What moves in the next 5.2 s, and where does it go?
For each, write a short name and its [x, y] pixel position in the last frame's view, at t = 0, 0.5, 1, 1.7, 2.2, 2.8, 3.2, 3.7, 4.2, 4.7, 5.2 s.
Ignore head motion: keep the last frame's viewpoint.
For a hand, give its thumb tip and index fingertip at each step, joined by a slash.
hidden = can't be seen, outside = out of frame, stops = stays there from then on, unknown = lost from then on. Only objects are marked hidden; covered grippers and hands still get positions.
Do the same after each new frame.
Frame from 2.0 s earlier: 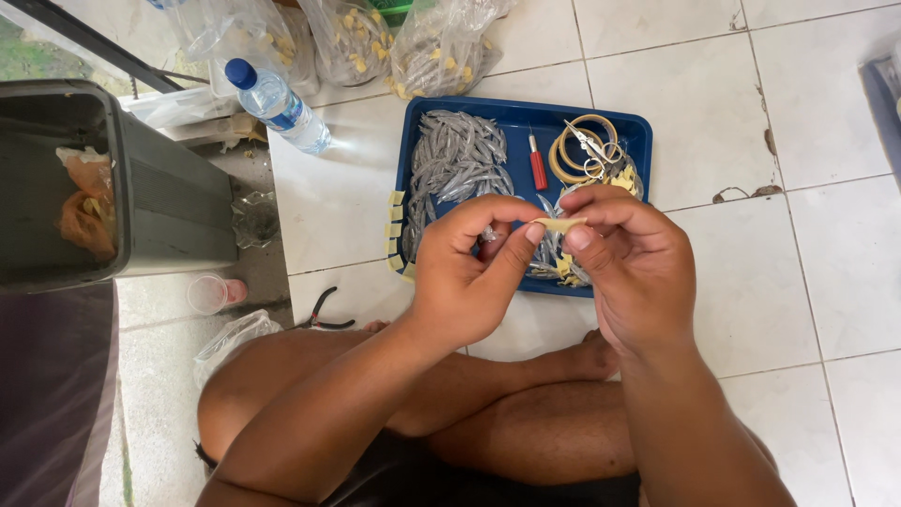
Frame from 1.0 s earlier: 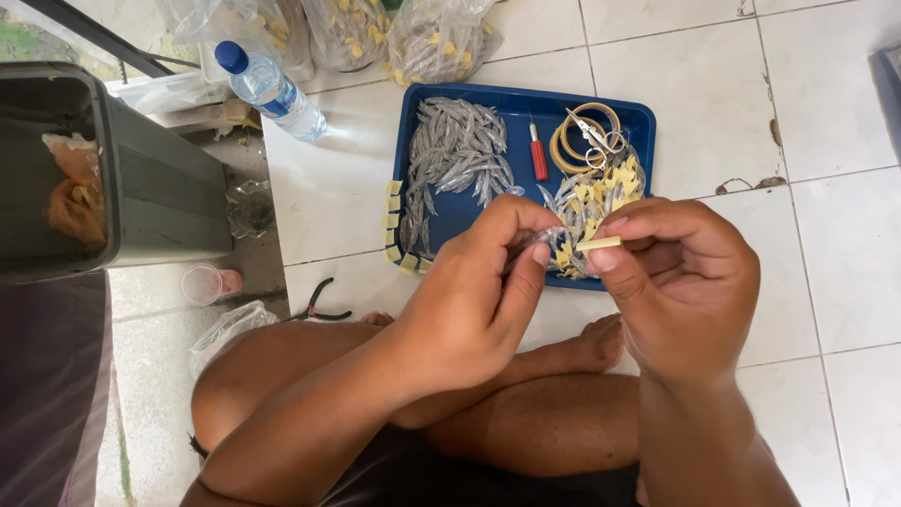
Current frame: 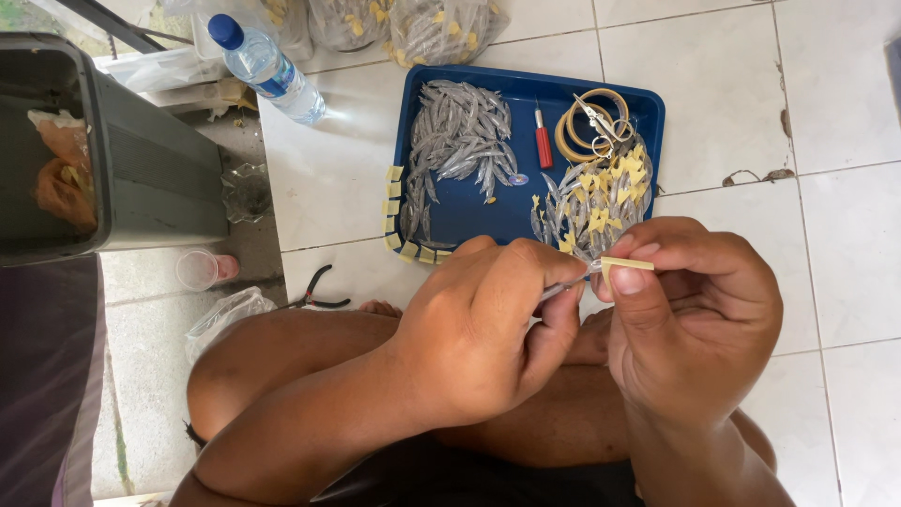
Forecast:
translucent grey fishing lure body: [567, 283] [562, 286] [560, 287] [560, 289] [562, 291] [560, 299] [548, 295] [565, 277] [558, 269] [562, 279] [550, 279]
piece of yellow masking tape: [625, 263] [618, 258] [617, 258] [608, 260] [606, 261] [615, 260] [605, 261] [631, 282] [619, 267] [621, 263] [609, 257]
left hand: [572, 298]/[573, 276] [572, 296]/[570, 277] [570, 296]/[568, 277] [568, 293]/[566, 284] [567, 296]/[568, 285] [572, 302]/[572, 288] [566, 298]/[561, 283] [574, 297]/[575, 253] [561, 282]/[571, 263] [563, 291]/[570, 272] [562, 287]/[562, 272]
right hand: [621, 270]/[650, 268] [612, 260]/[645, 266] [614, 262]/[641, 268] [602, 260]/[630, 265] [602, 261]/[631, 267] [606, 268]/[642, 261] [600, 282]/[634, 233] [623, 284]/[670, 253] [618, 266]/[674, 266] [625, 288]/[628, 300] [611, 289]/[613, 293]

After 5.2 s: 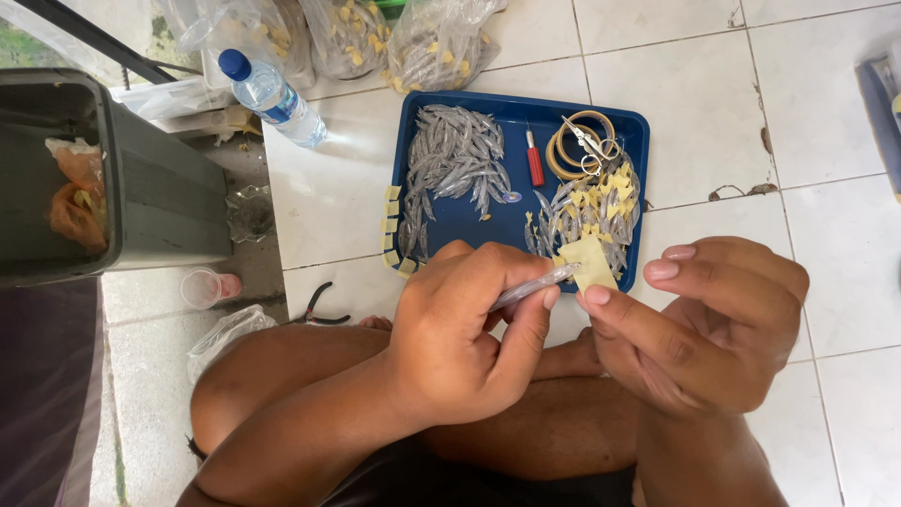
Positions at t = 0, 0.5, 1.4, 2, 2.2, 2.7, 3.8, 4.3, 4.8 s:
translucent grey fishing lure body: [535, 286] [554, 280] [552, 292] [547, 295] [546, 295] [540, 298] [537, 326] [530, 324] [538, 344]
piece of yellow masking tape: [588, 265] [586, 255] [592, 259] [589, 264] [588, 264] [595, 274] [583, 308] [589, 328] [601, 342]
left hand: [546, 293]/[546, 279] [542, 288]/[549, 277] [555, 297]/[555, 287] [558, 306]/[555, 290] [557, 303]/[556, 293] [555, 307]/[557, 288] [552, 297]/[566, 297] [524, 293]/[565, 299] [522, 310]/[575, 319]
right hand: [592, 294]/[594, 298] [613, 276]/[613, 272] [607, 265]/[621, 263] [605, 268]/[619, 267] [601, 269]/[616, 266] [617, 289]/[620, 282] [590, 299]/[612, 306] [594, 328]/[629, 323] [601, 325]/[632, 322]

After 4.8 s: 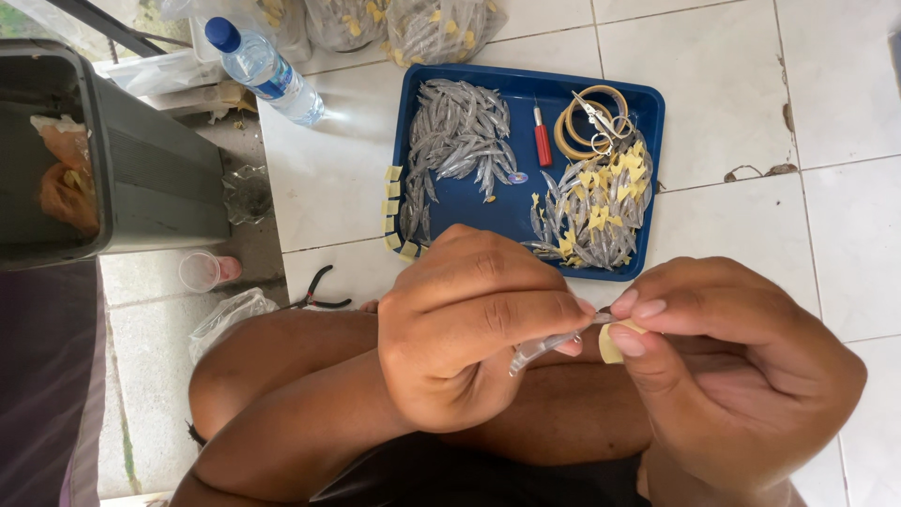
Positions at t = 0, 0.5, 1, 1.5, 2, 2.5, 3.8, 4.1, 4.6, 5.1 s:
translucent grey fishing lure body: [549, 344] [551, 339] [551, 346] [542, 355] [530, 350] [535, 356] [596, 308] [600, 311] [572, 318] [566, 316]
piece of yellow masking tape: [617, 339] [610, 329] [609, 329] [606, 317] [609, 309] [633, 336] [621, 291] [624, 292] [637, 300] [629, 291]
left hand: [533, 308]/[589, 316] [525, 291]/[587, 308] [532, 300]/[582, 314] [523, 301]/[580, 321] [554, 318]/[573, 318] [564, 324]/[593, 325] [579, 321]/[591, 315] [579, 321]/[592, 321] [592, 326]/[602, 322] [593, 330]/[600, 320]
right hand: [614, 319]/[649, 316] [613, 307]/[634, 299] [609, 306]/[630, 301] [591, 312]/[637, 284] [579, 335]/[607, 283] [587, 330]/[608, 305] [645, 316]/[646, 310] [639, 306]/[654, 296] [638, 298]/[656, 300] [637, 296]/[653, 293]

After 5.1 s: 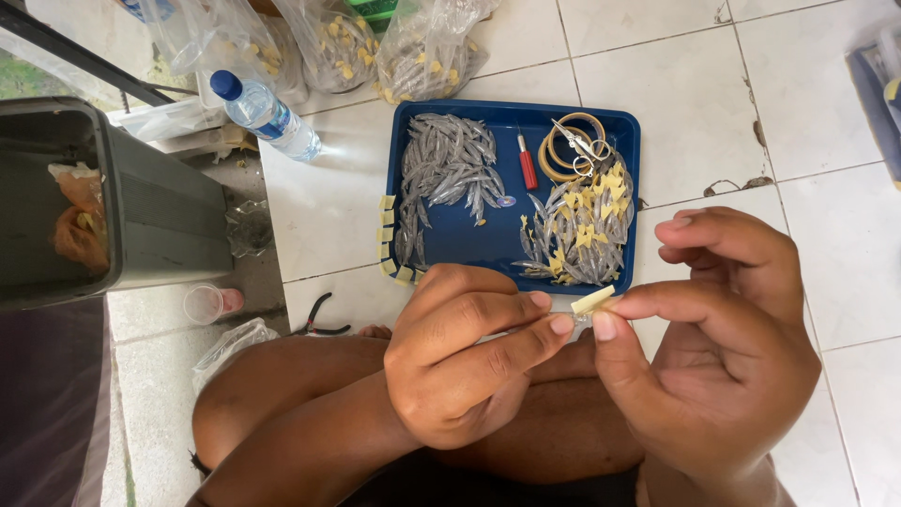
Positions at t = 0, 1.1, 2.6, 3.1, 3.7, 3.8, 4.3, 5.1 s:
translucent grey fishing lure body: [535, 324] [518, 317] hidden hidden hidden hidden [527, 309] [525, 296]
piece of yellow masking tape: [593, 300] [570, 288] [555, 290] [551, 295] [558, 301] [557, 301] [551, 305] [563, 293]
left hand: [559, 336]/[565, 326] [534, 319]/[542, 319] [527, 287]/[548, 290] [503, 292]/[530, 299] [539, 322]/[526, 306] [539, 325]/[522, 304] [488, 277]/[527, 298] [491, 288]/[527, 305]
right hand: [604, 304]/[617, 302] [656, 281]/[630, 252] [572, 275]/[566, 282] [589, 259]/[556, 302] [598, 293]/[560, 319] [592, 299]/[559, 321] [587, 310]/[560, 328] [550, 306]/[561, 281]

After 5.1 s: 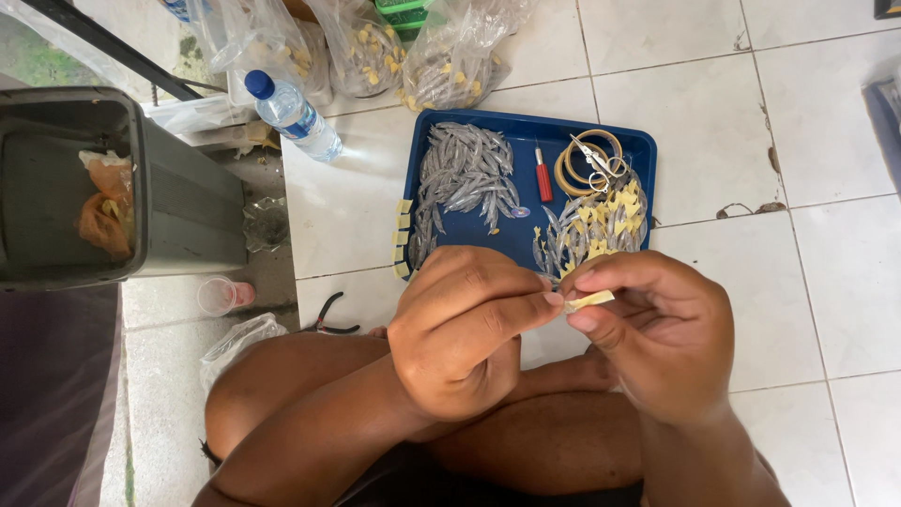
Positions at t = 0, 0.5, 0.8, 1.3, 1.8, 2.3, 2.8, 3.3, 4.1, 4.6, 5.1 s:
translucent grey fishing lure body: [558, 300] [529, 288] [391, 224] [382, 188] [378, 193] [448, 236] [489, 260] [616, 223] hidden hidden hidden
piece of yellow masking tape: [590, 300] [554, 272] [407, 220] [395, 185] [393, 187] [459, 225] hidden hidden hidden hidden hidden
translucent grey fishing lure body: hidden hidden hidden hidden hidden hidden hidden hidden [478, 201] [462, 178] [464, 176]
left hand: [525, 290]/[558, 308] [486, 285]/[525, 288] [393, 230]/[392, 225] [380, 191]/[381, 189] [378, 195]/[380, 190] [445, 239]/[461, 241] [493, 261]/[509, 266] [398, 162]/[401, 151] [428, 171]/[430, 159] [448, 183]/[446, 165] [451, 186]/[455, 169]
right hand: [573, 313]/[585, 290] [591, 272]/[570, 225] [838, 308]/[829, 299] [681, 442]/[699, 441] [666, 436]/[693, 451] [841, 397]/[871, 416] [499, 256]/[505, 251] [620, 220]/[615, 218] [484, 207]/[476, 209] [477, 197]/[486, 187] [485, 194]/[484, 183]

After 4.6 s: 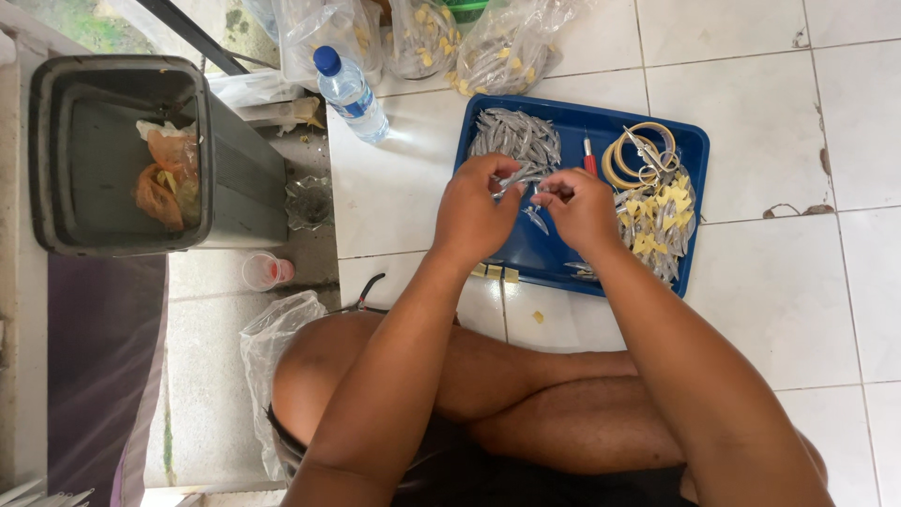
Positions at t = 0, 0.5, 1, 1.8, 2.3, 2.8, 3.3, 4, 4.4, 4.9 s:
translucent grey fishing lure body: [524, 179] [529, 178] [516, 164] [561, 207] [574, 254] [593, 258] [632, 287] [656, 300] [655, 304] [653, 309]
piece of yellow masking tape: [511, 275] [511, 275] [512, 275] [593, 230] [628, 252] [644, 252] [679, 290] [679, 301] [677, 304] [673, 305]
left hand: [517, 186]/[516, 167] [516, 187]/[522, 170] [510, 173]/[536, 183] [563, 211]/[573, 198] [620, 256]/[617, 252] [595, 266]/[601, 234] [624, 300]/[632, 265] [637, 312]/[642, 305] [642, 315]/[644, 311] [643, 324]/[641, 319]
right hand: [532, 197]/[542, 188] [549, 197]/[549, 186] [511, 273]/[510, 272] [585, 241]/[596, 214] [615, 259]/[614, 237] [655, 228]/[649, 227] [664, 293]/[681, 279] [667, 293]/[686, 285] [665, 296]/[685, 289] [660, 297]/[683, 290]

